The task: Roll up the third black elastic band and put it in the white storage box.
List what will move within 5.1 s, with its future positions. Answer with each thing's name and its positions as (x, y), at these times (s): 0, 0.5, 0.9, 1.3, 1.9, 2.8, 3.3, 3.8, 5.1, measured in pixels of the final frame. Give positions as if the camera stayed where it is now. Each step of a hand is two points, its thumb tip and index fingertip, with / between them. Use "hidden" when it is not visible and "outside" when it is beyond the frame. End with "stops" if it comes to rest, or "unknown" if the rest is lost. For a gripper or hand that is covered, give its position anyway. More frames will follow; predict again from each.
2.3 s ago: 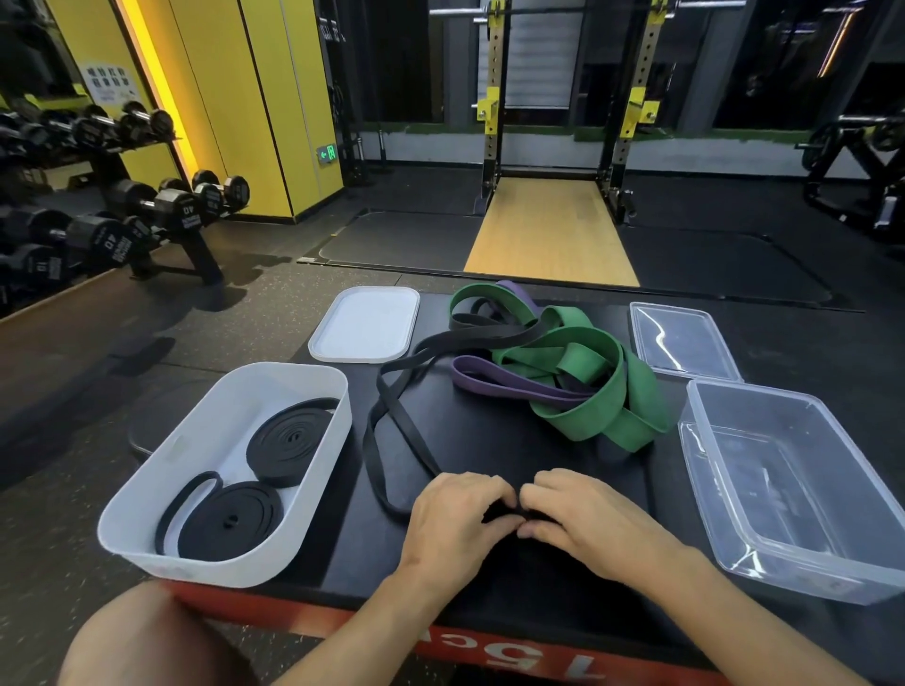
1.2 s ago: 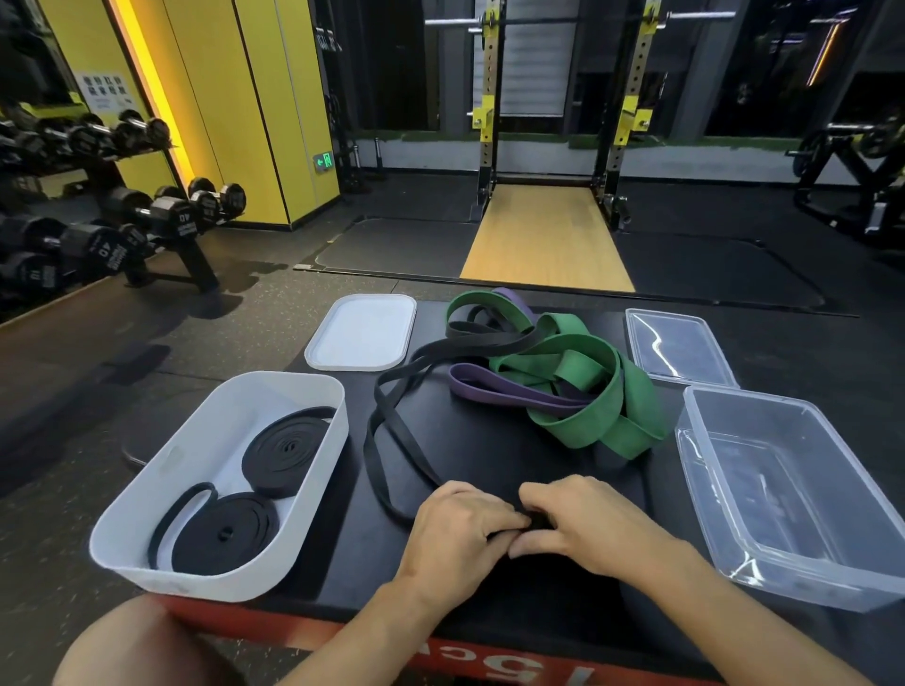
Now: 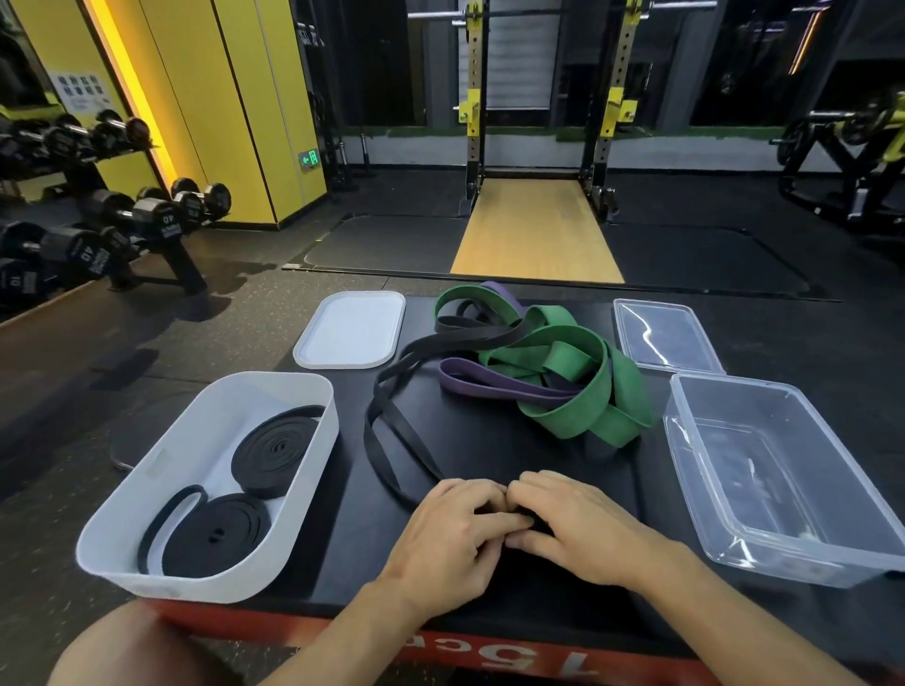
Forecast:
black elastic band: (406, 434) (407, 433) (413, 434) (413, 433) (418, 429) (426, 426) (433, 420) (431, 424) (435, 430)
left hand: (504, 531)/(536, 517) (509, 533)/(529, 517) (504, 528)/(525, 511) (504, 525)/(523, 516) (509, 528)/(526, 521) (507, 526)/(526, 516) (513, 501)/(481, 527) (512, 493)/(474, 515) (496, 480)/(472, 519)
right hand: (505, 539)/(525, 523) (505, 554)/(519, 501) (513, 532)/(506, 504) (499, 542)/(521, 501) (502, 544)/(500, 490) (493, 537)/(523, 501) (506, 531)/(494, 486) (487, 542)/(509, 488) (496, 530)/(491, 486)

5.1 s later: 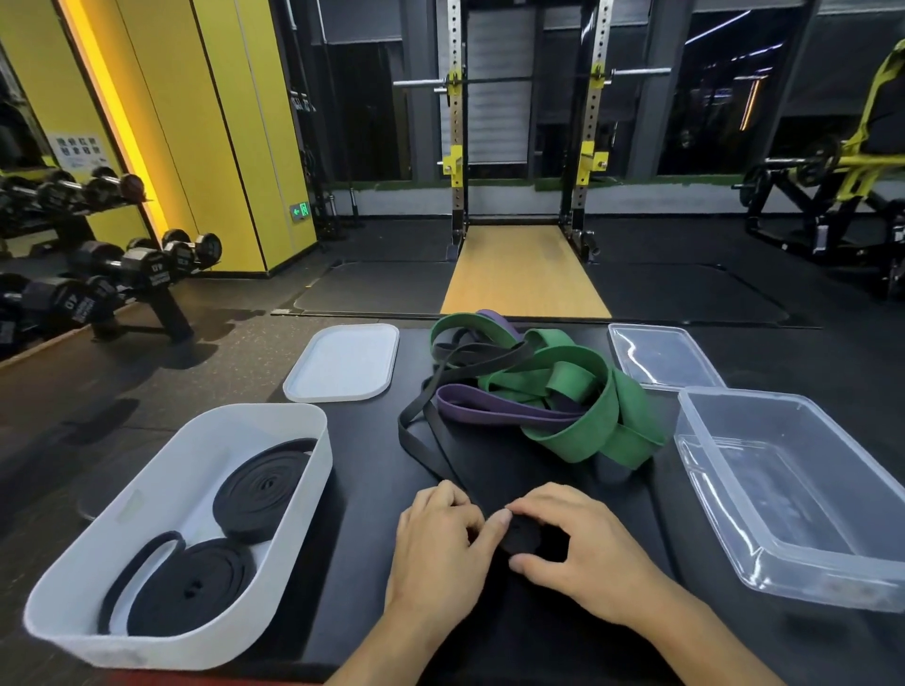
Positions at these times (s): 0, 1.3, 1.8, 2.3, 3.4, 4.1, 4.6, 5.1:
black elastic band: (438, 455) (453, 468) (460, 473) (469, 486) (489, 522) (488, 518) (491, 525) (458, 507)
left hand: (507, 507)/(483, 554) (493, 503)/(460, 542) (489, 501)/(463, 538) (483, 499)/(458, 543) (480, 503)/(457, 557) (469, 498)/(453, 522) (464, 495)/(441, 523) (413, 524)/(445, 472)
right hand: (511, 565)/(501, 516) (500, 549)/(485, 470) (478, 552)/(500, 509) (489, 550)/(477, 491) (458, 562)/(493, 513) (487, 561)/(474, 489) (483, 564)/(474, 505) (495, 563)/(467, 508)

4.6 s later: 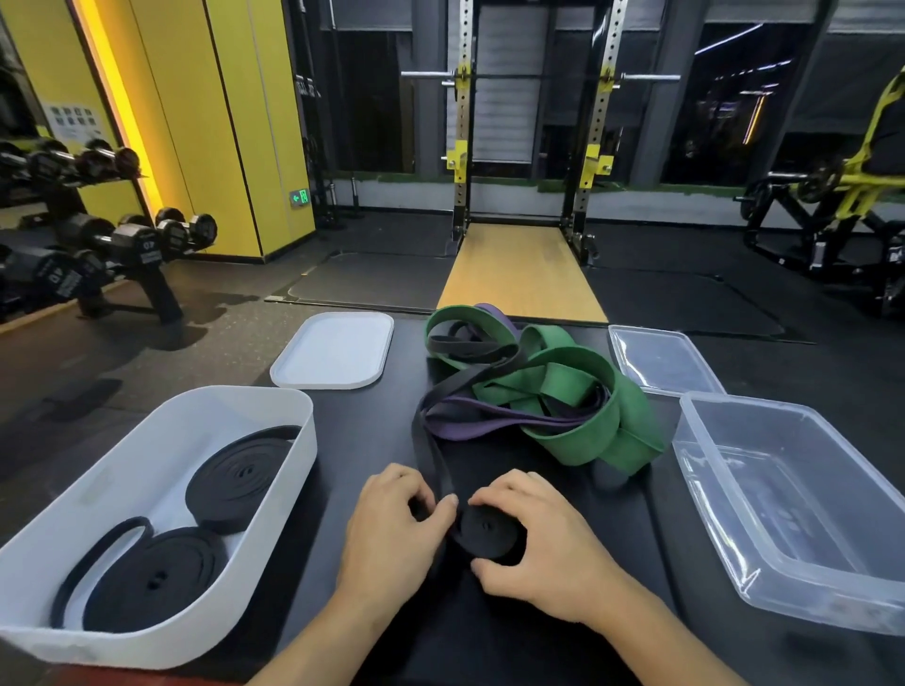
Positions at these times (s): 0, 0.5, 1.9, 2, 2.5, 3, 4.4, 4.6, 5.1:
black elastic band: (481, 526) (447, 505) (447, 511) (451, 513) (470, 525) (482, 538) (483, 530) (486, 528) (492, 527)
left hand: (454, 494)/(429, 522) (398, 522)/(435, 469) (362, 407)/(375, 406) (378, 427)/(384, 416) (476, 519)/(403, 557) (469, 509)/(457, 536) (430, 501)/(462, 511) (428, 499)/(414, 500) (470, 566)/(481, 541)
right hand: (471, 567)/(464, 505) (483, 567)/(457, 507) (479, 563)/(459, 506) (478, 565)/(459, 508) (482, 565)/(459, 511) (471, 577)/(452, 509) (483, 567)/(467, 511) stops

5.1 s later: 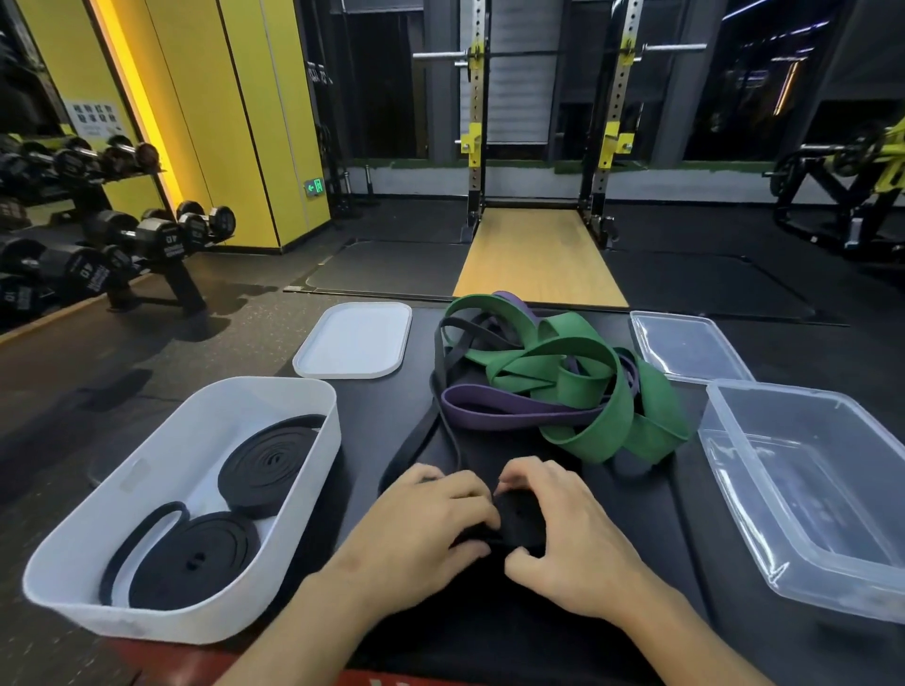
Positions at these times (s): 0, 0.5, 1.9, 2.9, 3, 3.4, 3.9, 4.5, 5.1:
left hand: (493, 553)/(504, 529) (491, 537)/(504, 533) (479, 531)/(504, 528) (448, 468)/(453, 447) (449, 484)/(461, 442) (463, 500)/(471, 490) (426, 431)/(453, 419) (383, 447)/(393, 437) (487, 492)/(450, 542)
right hand: (513, 554)/(497, 488) (474, 576)/(491, 484) (509, 553)/(485, 468) (500, 551)/(485, 479) stops

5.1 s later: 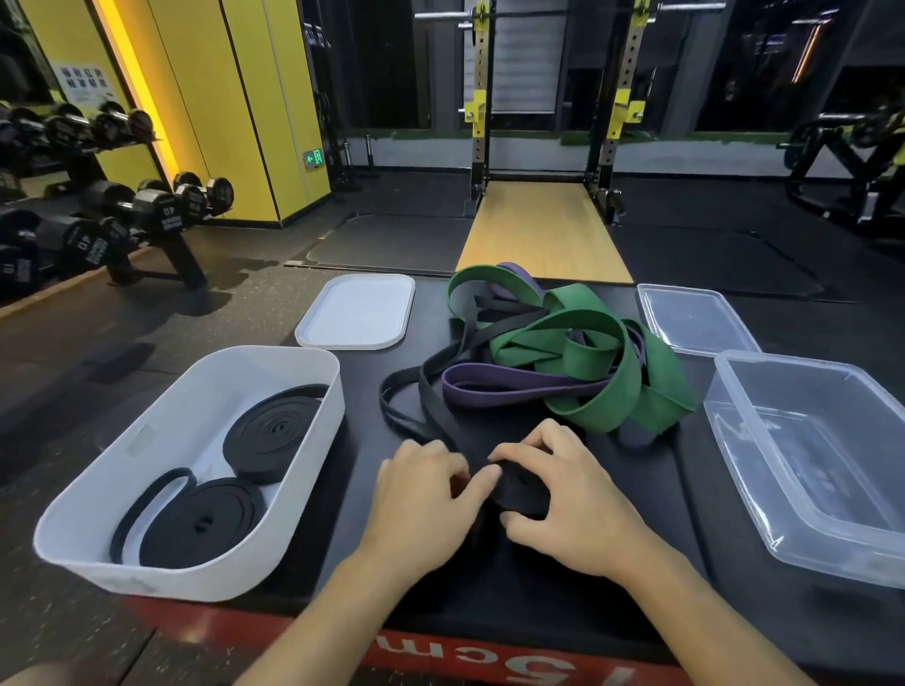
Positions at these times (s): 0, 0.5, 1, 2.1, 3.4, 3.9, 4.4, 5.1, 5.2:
black elastic band: (516, 488) (512, 487) (510, 486) (520, 480) (512, 486) (513, 481) (512, 480) (489, 467) (495, 473)
left hand: (492, 459)/(454, 507) (478, 482)/(473, 482) (470, 462)/(469, 479) (484, 484)/(484, 464) (472, 457)/(462, 470) (491, 464)/(451, 471) (488, 462)/(463, 491) (475, 454)/(453, 488) (476, 449)/(446, 463)
right hand: (503, 517)/(488, 453) (495, 523)/(494, 459) (478, 524)/(494, 461) (494, 504)/(506, 464) (486, 524)/(488, 458) (499, 520)/(493, 423) (479, 517)/(512, 461) (458, 495)/(483, 452) (468, 506)/(481, 456)

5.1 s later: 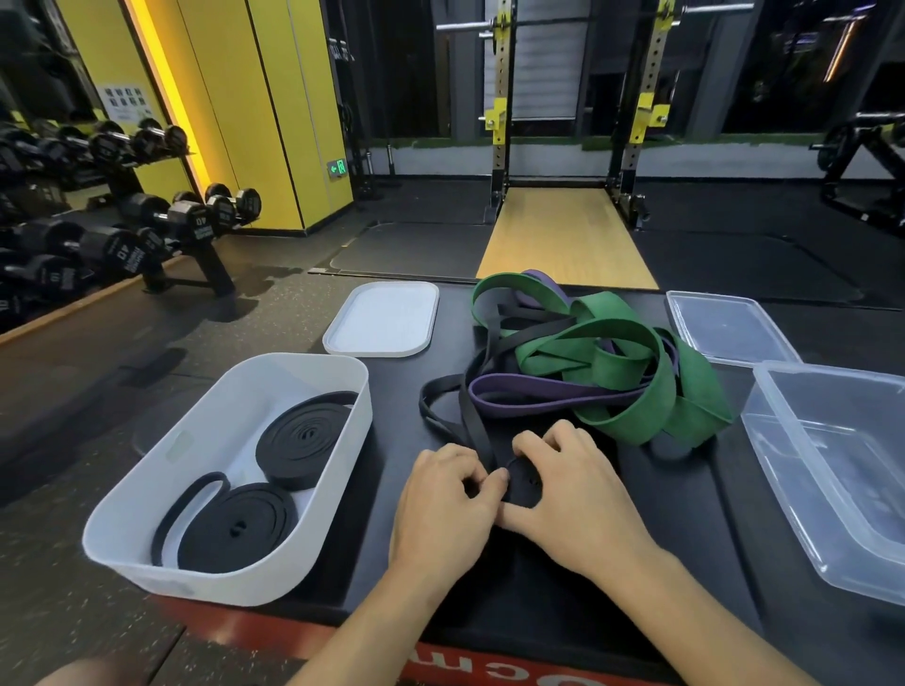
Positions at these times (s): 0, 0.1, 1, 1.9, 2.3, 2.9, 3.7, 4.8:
black elastic band: (519, 478) (525, 485) (523, 497) (521, 494) (521, 495) (525, 497) (519, 490) (506, 492)
left hand: (505, 464)/(483, 499) (506, 459)/(476, 473) (458, 425)/(436, 431) (434, 352)/(465, 357) (469, 415)/(453, 385) (511, 485)/(475, 514) (494, 479)/(470, 528) (472, 468)/(449, 513)
right hand: (488, 506)/(512, 462) (498, 518)/(510, 466) (503, 526)/(517, 487) (502, 527)/(517, 487) (502, 527)/(517, 485) (508, 528)/(507, 472) (506, 542)/(498, 438) (503, 534)/(497, 449)

